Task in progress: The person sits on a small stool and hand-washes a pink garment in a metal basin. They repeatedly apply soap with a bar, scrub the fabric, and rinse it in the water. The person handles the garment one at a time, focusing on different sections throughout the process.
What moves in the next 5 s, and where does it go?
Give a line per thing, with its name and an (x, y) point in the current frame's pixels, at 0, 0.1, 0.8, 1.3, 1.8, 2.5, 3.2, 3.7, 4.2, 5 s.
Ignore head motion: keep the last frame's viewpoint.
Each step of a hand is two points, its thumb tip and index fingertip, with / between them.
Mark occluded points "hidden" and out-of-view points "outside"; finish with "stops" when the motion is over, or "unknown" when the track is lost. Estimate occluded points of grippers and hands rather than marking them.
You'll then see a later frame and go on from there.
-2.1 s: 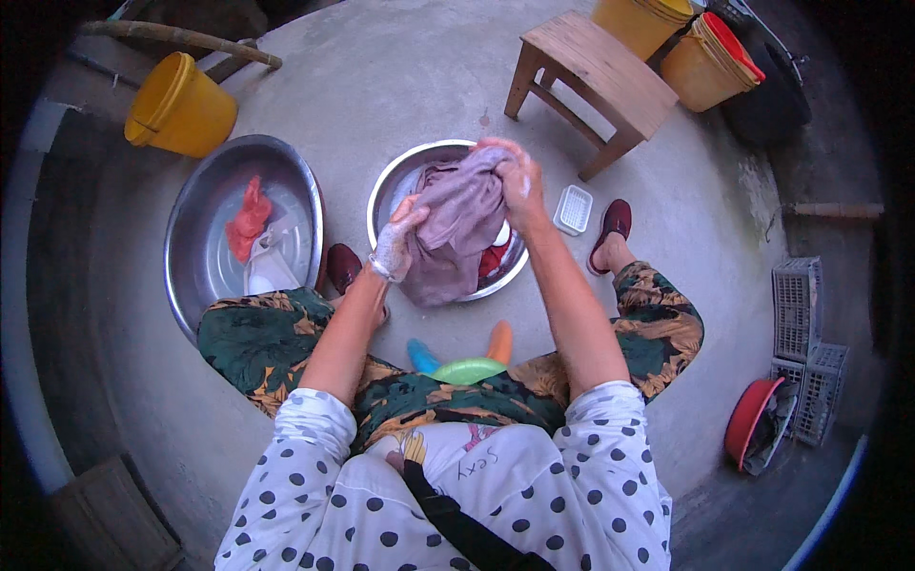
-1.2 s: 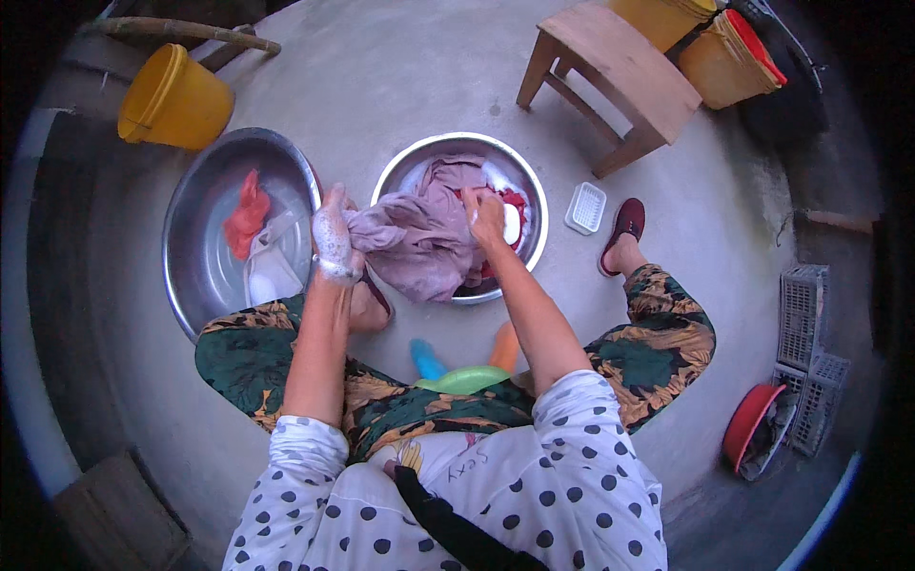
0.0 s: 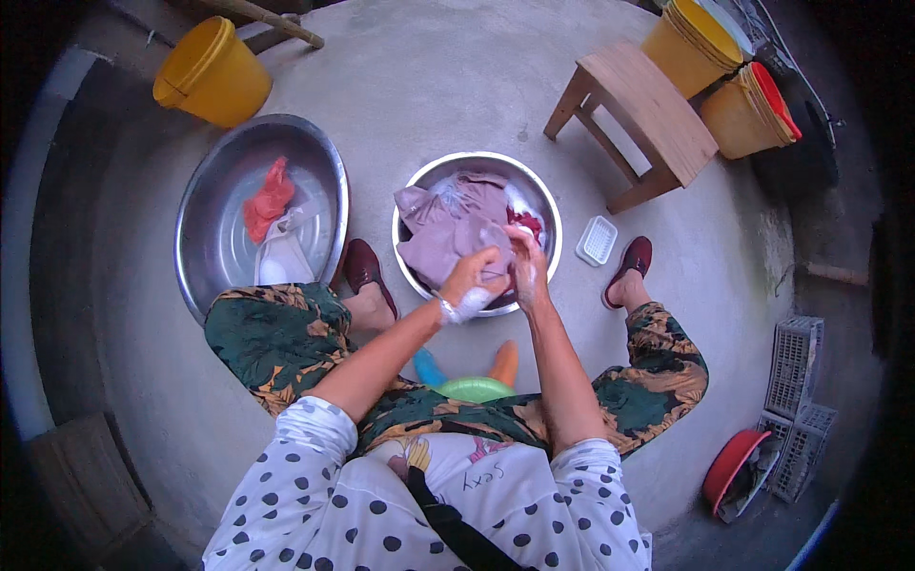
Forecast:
pink garment: (450, 233) (447, 232) (455, 250) (470, 245) (453, 249) (456, 241) (458, 247) (453, 238) (457, 267) (459, 239)
left hand: (499, 275)/(490, 269) (507, 279)/(497, 274) (485, 293)/(464, 299) (455, 247)/(466, 236) (459, 253)/(468, 238) (456, 269)/(453, 254) (437, 231)/(450, 226) (436, 228)/(447, 211) (419, 233)/(428, 226) (393, 191)/(424, 194)
right hand: (512, 243)/(511, 224) (508, 256)/(505, 230) (494, 251)/(493, 240) (510, 203)/(506, 207) (463, 242)/(461, 219) (490, 171)/(486, 159) (486, 222)/(476, 234) (518, 206)/(510, 213) (499, 271)/(493, 271) (537, 186)/(538, 187)

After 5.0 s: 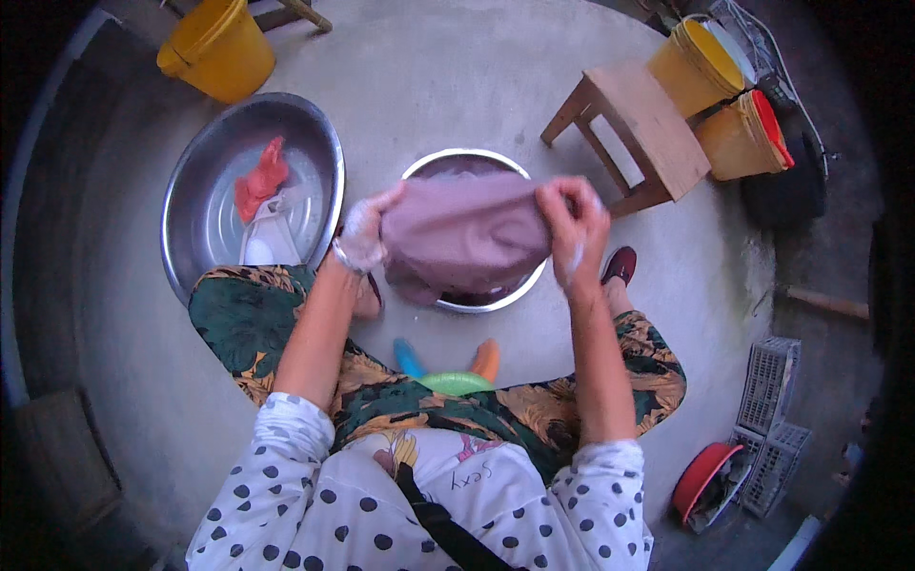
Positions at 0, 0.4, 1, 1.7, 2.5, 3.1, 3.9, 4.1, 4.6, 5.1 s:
pink garment: (460, 233) (455, 232) (451, 229) (437, 231) (435, 236) (445, 231) (448, 237) (446, 235) (446, 235) (457, 243)
white soap bar: (512, 248) (512, 248) (506, 238) (446, 222) (483, 224) (534, 239) (454, 227) (473, 232) (480, 214) (514, 242)
left hand: (399, 179)/(429, 186) (423, 239)/(422, 237) (432, 250)/(428, 244) (401, 223)/(404, 224) (394, 228)/(401, 232) (389, 219)/(392, 224) (404, 240)/(415, 249) (407, 240)/(411, 253) (410, 225)/(425, 224) (426, 254)/(425, 261)
right hand: (544, 188)/(544, 189) (525, 238)/(523, 241) (498, 255)/(501, 239) (440, 232)/(452, 214) (473, 230)/(485, 221) (523, 239)/(518, 233) (453, 239)/(466, 229) (465, 245)/(475, 243) (476, 210)/(478, 212) (502, 254)/(516, 261)

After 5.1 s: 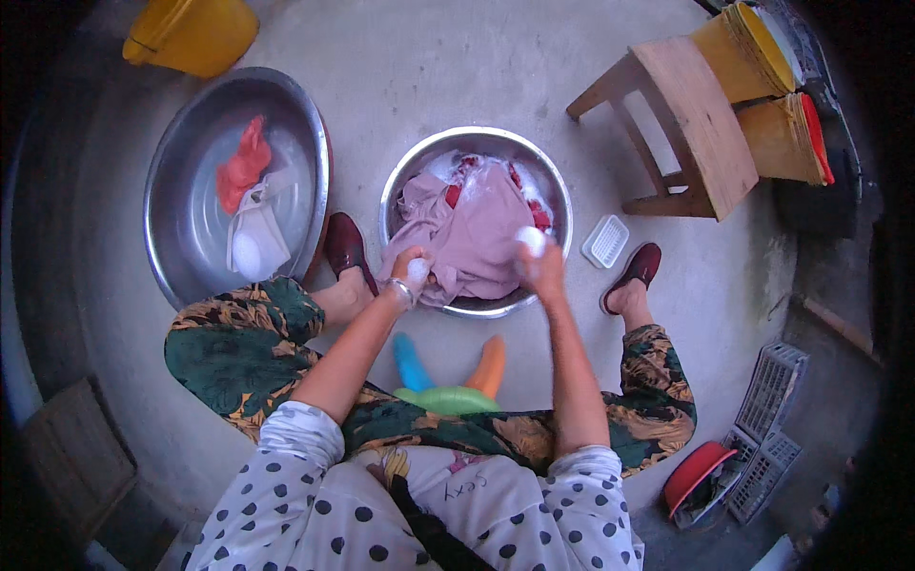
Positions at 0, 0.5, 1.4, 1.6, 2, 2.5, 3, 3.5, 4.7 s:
white soap bar: (530, 243) (493, 241) (520, 231) (528, 225) (538, 249) (477, 238) (509, 227) (532, 198) (463, 243)
left hand: (428, 247)/(427, 256) (420, 253)/(424, 259) (454, 225)/(444, 217) (462, 192)/(453, 188) (442, 246)/(440, 249) (418, 251)/(416, 256) (425, 243)/(418, 221) (451, 190)/(451, 186) (444, 267)/(437, 270)
right hand: (515, 250)/(531, 256) (481, 236)/(497, 240) (514, 216)/(520, 220) (526, 205)/(523, 210) (525, 233)/(531, 240) (464, 245)/(481, 239) (503, 219)/(507, 216) (539, 185)/(528, 186) (465, 251)/(476, 249)

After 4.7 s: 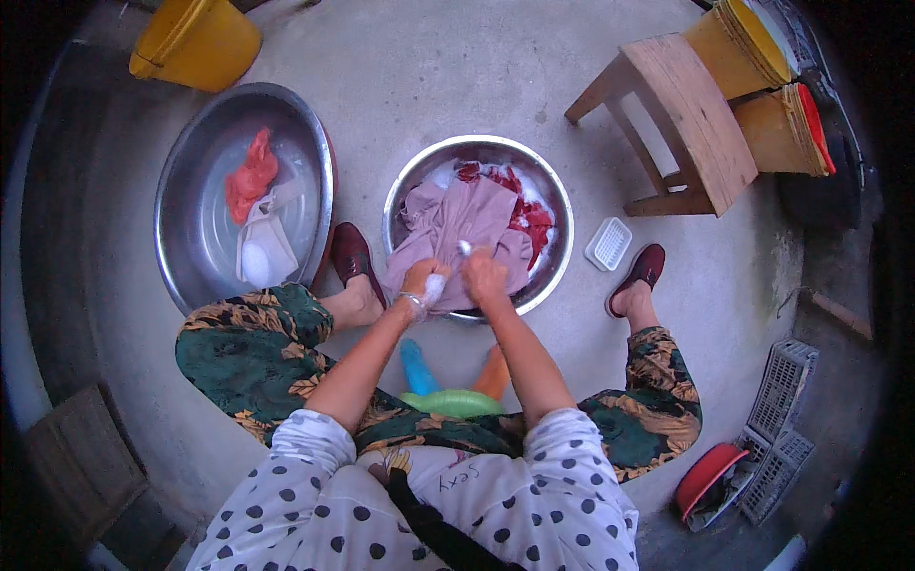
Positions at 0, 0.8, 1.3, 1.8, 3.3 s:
pink garment: (457, 236) (449, 249) (448, 255) (449, 263) (445, 256)
white soap bar: (466, 250) (518, 237) (493, 244) (511, 239) (479, 225)
left hand: (447, 273)/(441, 277) (457, 274)/(454, 277) (447, 281)/(439, 279) (464, 244)/(466, 237) (424, 301)/(422, 297)
right hand: (468, 257)/(479, 255) (513, 234)/(509, 238) (497, 255)/(507, 253) (506, 237)/(508, 229) (469, 239)/(486, 227)

